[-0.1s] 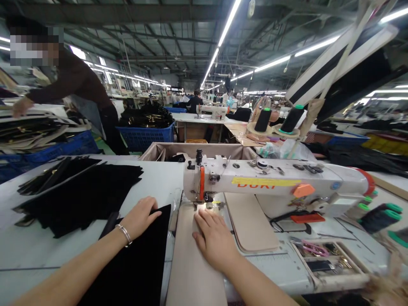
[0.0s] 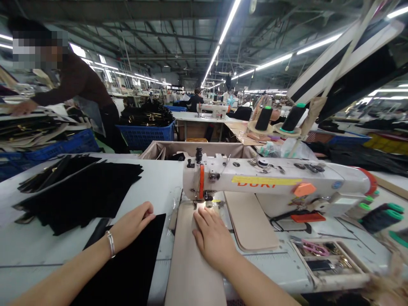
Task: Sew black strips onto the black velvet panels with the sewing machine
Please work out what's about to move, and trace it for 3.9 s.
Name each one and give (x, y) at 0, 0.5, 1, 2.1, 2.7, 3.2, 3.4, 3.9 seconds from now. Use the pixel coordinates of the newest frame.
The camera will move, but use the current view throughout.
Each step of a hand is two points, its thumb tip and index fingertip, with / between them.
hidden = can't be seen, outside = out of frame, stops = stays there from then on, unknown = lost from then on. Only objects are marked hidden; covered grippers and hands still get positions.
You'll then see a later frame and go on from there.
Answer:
beige rounded panel: (194, 265) (194, 266) (193, 256) (205, 259) (204, 256) (207, 250) (207, 252) (207, 254)
black velvet panel with zipper strip: (126, 270) (143, 273) hidden (174, 255) (174, 253) (165, 254) (162, 260) (162, 266)
left hand: (156, 215)/(153, 218) (171, 223)/(176, 223) unknown
right hand: (197, 230)/(194, 213) (197, 230)/(194, 213) (198, 227)/(194, 212) (197, 230)/(195, 213) (199, 229)/(196, 212) (208, 283)/(196, 264) (210, 296)/(197, 270) (210, 294)/(195, 274)

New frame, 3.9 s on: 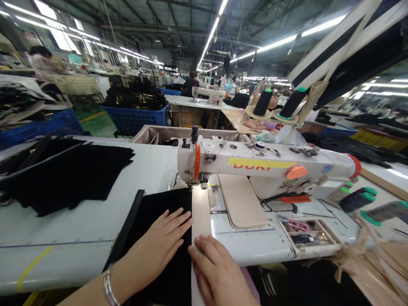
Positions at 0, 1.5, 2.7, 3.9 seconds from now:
beige rounded panel: (201, 231) (201, 212) (199, 194) (196, 188)
black velvet panel with zipper strip: (156, 242) (160, 214) (166, 181) (167, 166)
left hand: (178, 243)/(195, 227) (171, 258)/(188, 261) (178, 214)/(190, 213) (182, 190)/(190, 192)
right hand: (203, 265)/(188, 248) (198, 260)/(191, 251) (197, 221)/(188, 210) (193, 203)/(190, 193)

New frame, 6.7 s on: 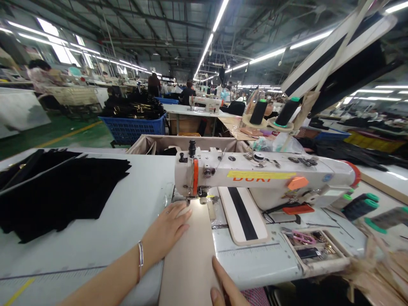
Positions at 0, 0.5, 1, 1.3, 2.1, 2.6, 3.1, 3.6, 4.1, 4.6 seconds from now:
beige rounded panel: (189, 259) (188, 255) (188, 253) (184, 239) (186, 248) (187, 259) (189, 258) (200, 257) stops
black velvet panel with zipper strip: (64, 194) (64, 194) (64, 194) (59, 192) (115, 241) (107, 263) (135, 261) (160, 260) stops
left hand: (187, 225)/(193, 214) (187, 220)/(193, 211) (164, 210)/(171, 203) (75, 195)/(82, 190) (127, 229)/(140, 220) (137, 213)/(132, 209) unknown

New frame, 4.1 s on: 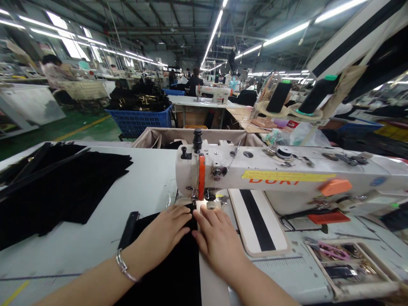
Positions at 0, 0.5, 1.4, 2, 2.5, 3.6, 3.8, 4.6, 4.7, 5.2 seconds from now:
beige rounded panel: (206, 269) (206, 269) (210, 273) (208, 261) (207, 231) (205, 209) (204, 207) (203, 203) stops
black velvet panel with zipper strip: (164, 270) (163, 271) (154, 279) (155, 256) (160, 228) (165, 190) (165, 187) (165, 176) stops
left hand: (188, 223)/(194, 216) (186, 224)/(195, 215) outside (180, 281)/(201, 257) (175, 292)/(198, 291) (180, 227)/(194, 228) (182, 219)/(194, 220) (187, 205)/(195, 207) (186, 206)/(195, 208) unknown
right hand: (196, 232)/(194, 211) (197, 229)/(195, 212) outside outside (199, 292)/(192, 277) (199, 245)/(194, 228) (198, 240)/(194, 221) (198, 226)/(195, 206) (199, 226)/(195, 208) (203, 224)/(197, 211)

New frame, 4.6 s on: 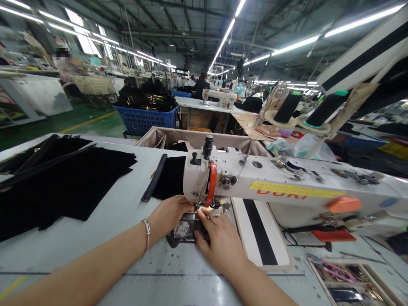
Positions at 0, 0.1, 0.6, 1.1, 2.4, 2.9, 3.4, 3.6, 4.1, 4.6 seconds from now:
beige panel with black stripe on one side: (260, 232) (260, 232) (260, 232) (262, 224) (197, 296) (194, 275) (192, 276) (189, 281) (190, 285) (194, 288)
black velvet panel with zipper strip: (67, 185) (67, 185) (67, 185) (67, 185) (67, 185) (67, 185) (67, 185) (67, 185) (69, 181) (63, 197)
right hand: (199, 233)/(198, 211) (200, 233)/(197, 213) (204, 231)/(199, 217) (228, 232)/(226, 215) unknown

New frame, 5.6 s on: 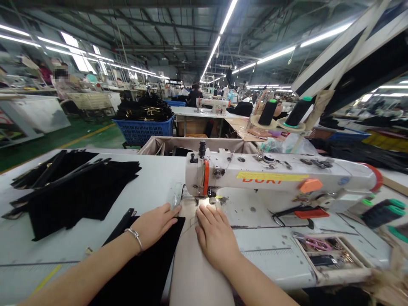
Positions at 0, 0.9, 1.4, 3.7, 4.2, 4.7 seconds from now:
beige panel with black stripe on one side: (197, 259) (209, 261) (208, 262) (210, 241) (209, 221) (207, 209)
black velvet panel with zipper strip: (142, 265) (169, 257) (172, 253) (169, 233) (172, 210) (172, 193)
left hand: (176, 218)/(182, 210) (191, 206)/(189, 207) (192, 208)/(194, 206) (189, 249)/(203, 239) (186, 254)/(199, 256) (186, 230)/(198, 227)
right hand: (199, 227)/(196, 210) (199, 227)/(197, 208) (198, 228)/(197, 208) (206, 283)/(198, 270) (204, 261)/(196, 250) (202, 244)/(198, 229)

